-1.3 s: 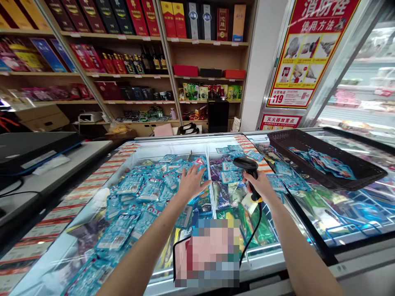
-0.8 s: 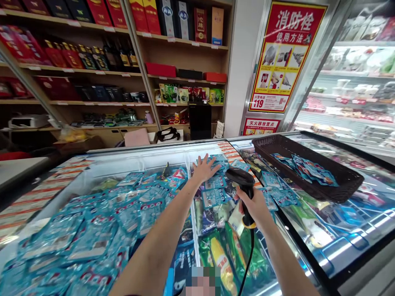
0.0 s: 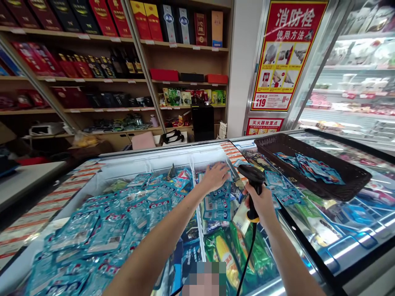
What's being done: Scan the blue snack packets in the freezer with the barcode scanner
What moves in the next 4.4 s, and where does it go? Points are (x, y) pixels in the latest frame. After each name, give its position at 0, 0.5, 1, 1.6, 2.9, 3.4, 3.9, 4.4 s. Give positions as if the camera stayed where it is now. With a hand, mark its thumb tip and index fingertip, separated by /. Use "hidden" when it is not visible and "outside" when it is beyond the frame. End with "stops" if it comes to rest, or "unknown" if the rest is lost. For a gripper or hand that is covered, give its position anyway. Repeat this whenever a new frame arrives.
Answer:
black barcode scanner: (253, 179) (257, 178) (253, 179) (236, 197) (234, 203) (236, 201) (234, 203) (233, 204)
blue snack packet: (223, 171) (231, 172) (226, 170) (185, 194) (196, 190) (194, 208) (193, 218) (193, 218)
left hand: (230, 175)/(232, 169) (236, 173)/(232, 174) (227, 170)/(226, 164) (185, 197)/(182, 190) (194, 194)/(190, 183) (195, 206)/(195, 191) (193, 291)/(200, 232) outside/(197, 247)
right hand: (247, 184)/(247, 188) (249, 181)/(250, 186) (246, 184)/(246, 189) (232, 207)/(234, 208) (232, 215)/(232, 213) stops

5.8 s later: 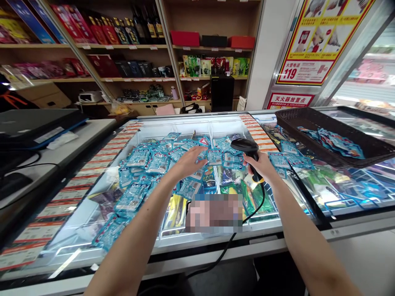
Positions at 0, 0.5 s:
left hand: (208, 161)/(210, 150) (213, 173)/(218, 163)

